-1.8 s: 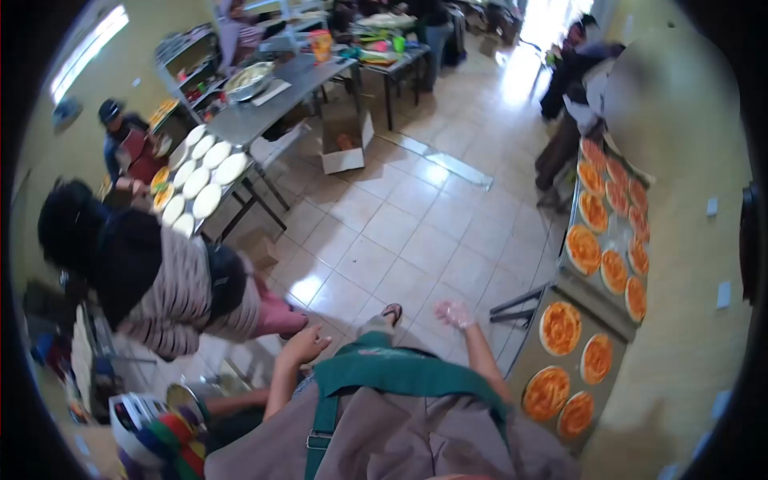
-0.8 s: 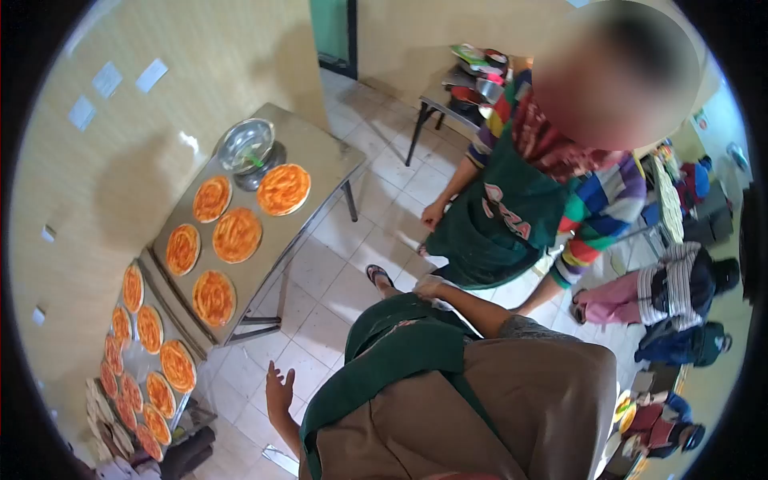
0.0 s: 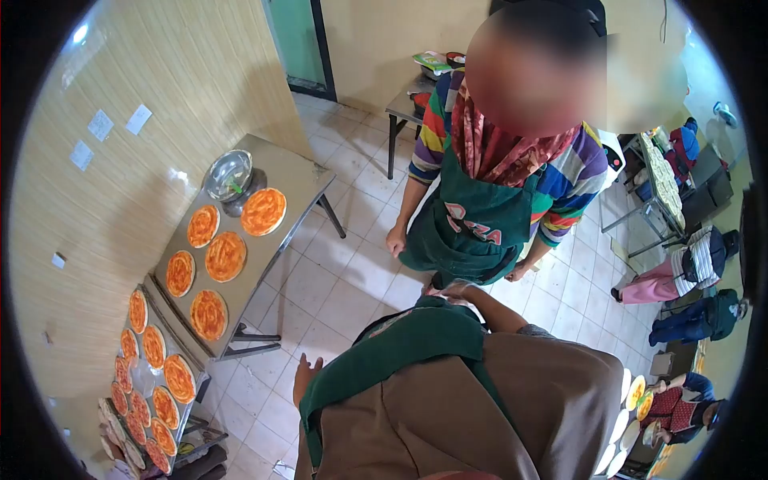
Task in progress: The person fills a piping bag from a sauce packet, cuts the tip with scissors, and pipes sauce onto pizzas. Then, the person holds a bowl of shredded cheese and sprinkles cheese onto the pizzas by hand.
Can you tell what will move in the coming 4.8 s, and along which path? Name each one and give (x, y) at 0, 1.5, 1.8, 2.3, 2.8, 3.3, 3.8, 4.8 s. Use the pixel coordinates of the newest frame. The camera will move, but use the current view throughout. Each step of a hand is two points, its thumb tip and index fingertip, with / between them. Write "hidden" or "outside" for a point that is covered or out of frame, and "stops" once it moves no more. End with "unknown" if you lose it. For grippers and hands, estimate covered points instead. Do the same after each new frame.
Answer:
clear piping bag of pale sauce: hidden (545, 130) (545, 130) (545, 130) (545, 130) (537, 122) (536, 111) (483, 57)
left hand: (322, 360)/(301, 355) (415, 363)/(401, 374) (421, 334)/(407, 344) (431, 378)/(428, 389) (413, 333)/(406, 346) (477, 143)/(476, 129) (531, 129)/(521, 107) (449, 79)/(459, 73)
right hand: (443, 296)/(447, 300) (522, 268)/(523, 269) (515, 258)/(517, 263) (519, 256)/(523, 260) (524, 199)/(524, 204) (522, 127)/(534, 135) (529, 122)/(526, 121) (492, 95)/(475, 85)

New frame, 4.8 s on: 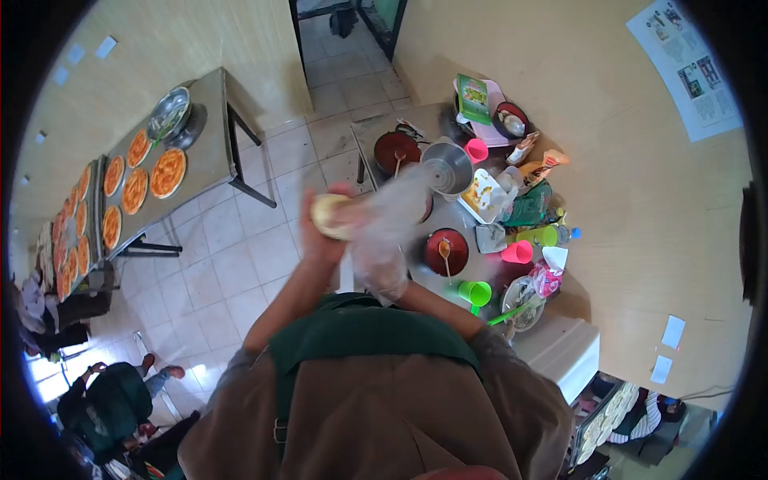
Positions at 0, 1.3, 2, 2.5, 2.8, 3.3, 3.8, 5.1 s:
clear piping bag of pale sauce: (354, 214) (82, 168) (39, 251) (38, 287) (32, 278) (28, 278) (29, 274) (43, 264)
left hand: (312, 192)/(339, 192) (97, 183)/(103, 168) (47, 253)/(46, 249) (65, 340)/(68, 339) (60, 331)/(63, 330) (39, 294)/(43, 289) (40, 269)/(39, 265) (46, 262)/(49, 258)
right hand: (323, 290)/(316, 247) (99, 149)/(100, 160) (56, 231)/(55, 239) (46, 275)/(43, 280) (40, 265)/(38, 270) (33, 264)/(32, 266) (32, 268)/(34, 271) (46, 264)/(47, 260)

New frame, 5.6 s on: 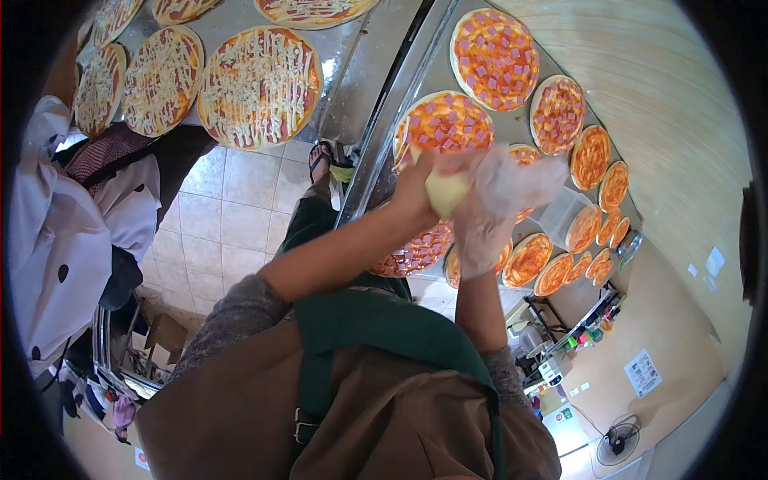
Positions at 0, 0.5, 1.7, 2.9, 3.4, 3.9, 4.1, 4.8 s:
clear piping bag of pale sauce: (456, 190) (470, 162) (480, 189) (472, 228) (475, 234) (475, 238) (506, 208) (509, 195)
left hand: (461, 169)/(465, 149) (458, 137)/(472, 132) (454, 159)/(476, 159) (459, 200)/(473, 195) (454, 200)/(472, 201) (457, 206)/(469, 211) (489, 174)/(492, 178) (489, 165)/(500, 171)
right hand: (471, 196)/(488, 167) (490, 168)/(502, 144) (508, 189)/(505, 177) (486, 215)/(487, 206) (492, 217)/(496, 211) (498, 215)/(488, 210) (541, 193)/(534, 184) (541, 196)/(534, 185)

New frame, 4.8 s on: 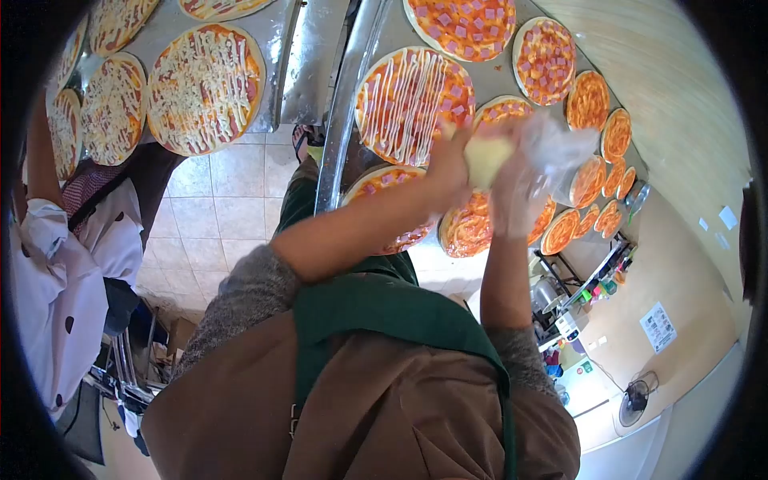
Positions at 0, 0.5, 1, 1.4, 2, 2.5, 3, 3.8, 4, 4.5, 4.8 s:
clear piping bag of pale sauce: (494, 156) (500, 156) (506, 155) (493, 185) (515, 135) (519, 132) (516, 157) (473, 133) (450, 126) (442, 130) (439, 128)
left hand: (467, 124)/(482, 129) (473, 128)/(485, 136) (476, 124)/(487, 133) (467, 152)/(476, 161) (486, 111)/(495, 124) (492, 107)/(504, 117) (488, 128)/(510, 132) (434, 93)/(451, 106) (412, 93)/(433, 103) (408, 100)/(428, 104) (413, 100)/(430, 92)
right hand: (532, 156)/(522, 142) (524, 157)/(522, 147) (532, 139)/(523, 133) (524, 167)/(516, 156) (549, 130)/(538, 118) (547, 133)/(538, 122) (535, 141)/(531, 137) (508, 122)/(500, 106) (460, 125)/(472, 103) (447, 133)/(468, 106) (441, 136)/(452, 118)

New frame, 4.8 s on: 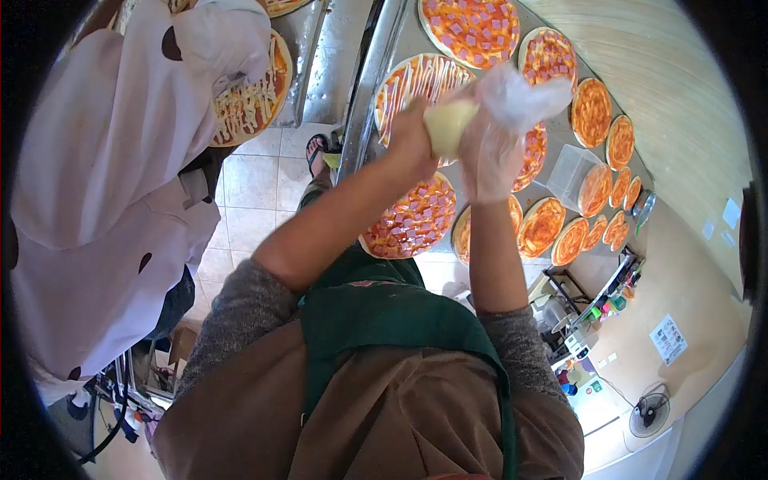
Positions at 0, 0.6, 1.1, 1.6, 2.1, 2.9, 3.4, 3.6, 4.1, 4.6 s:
clear piping bag of pale sauce: (455, 124) (444, 252) (416, 270) (411, 253) (414, 271) (427, 243) (436, 228) (423, 285) (425, 289) (426, 292)
left hand: (430, 99)/(445, 92) (438, 211)/(448, 211) (386, 229)/(412, 229) (385, 224)/(401, 224) (393, 243)/(404, 234) (414, 216)/(423, 208) (434, 225)/(433, 217) (420, 276)/(424, 262) (427, 273)/(428, 257) (425, 286)/(423, 268)
right hand: (457, 130)/(466, 114) (457, 248)/(456, 232) (410, 280)/(412, 267) (407, 271)/(415, 243) (408, 286)/(416, 261) (424, 261)/(436, 235) (443, 240)/(450, 213) (422, 280)/(432, 257) (436, 286)/(444, 261) (433, 279)/(441, 264)

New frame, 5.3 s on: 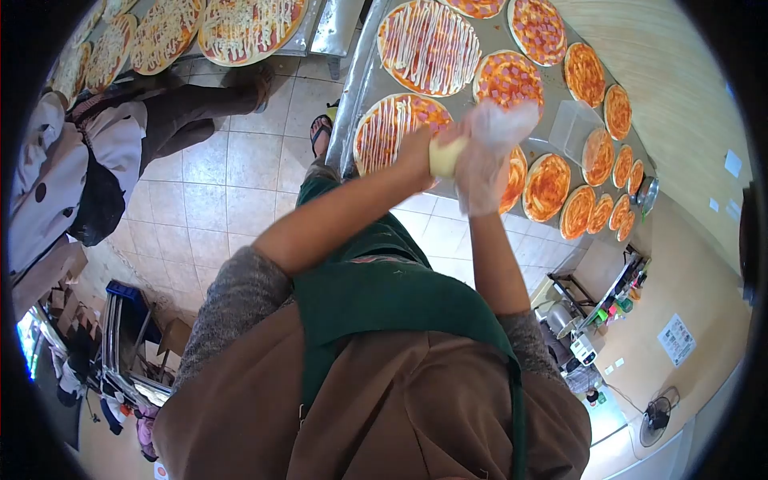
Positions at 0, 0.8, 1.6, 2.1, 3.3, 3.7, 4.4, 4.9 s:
clear piping bag of pale sauce: (452, 154) (455, 185) (470, 152) (477, 156) (467, 220) (482, 192) (490, 186) (503, 224)
left hand: (452, 159)/(448, 149) (454, 180)/(451, 159) (460, 135)/(461, 138) (466, 132)/(469, 137) (455, 191)/(461, 193) (475, 186)/(471, 181) (474, 168)/(484, 168) (504, 189)/(510, 184)
right hand: (456, 152)/(464, 142) (447, 181)/(458, 166) (475, 153)/(482, 141) (481, 163)/(489, 149) (470, 202)/(481, 180) (493, 184)/(499, 166) (495, 179)/(509, 157) (529, 232)/(531, 217)

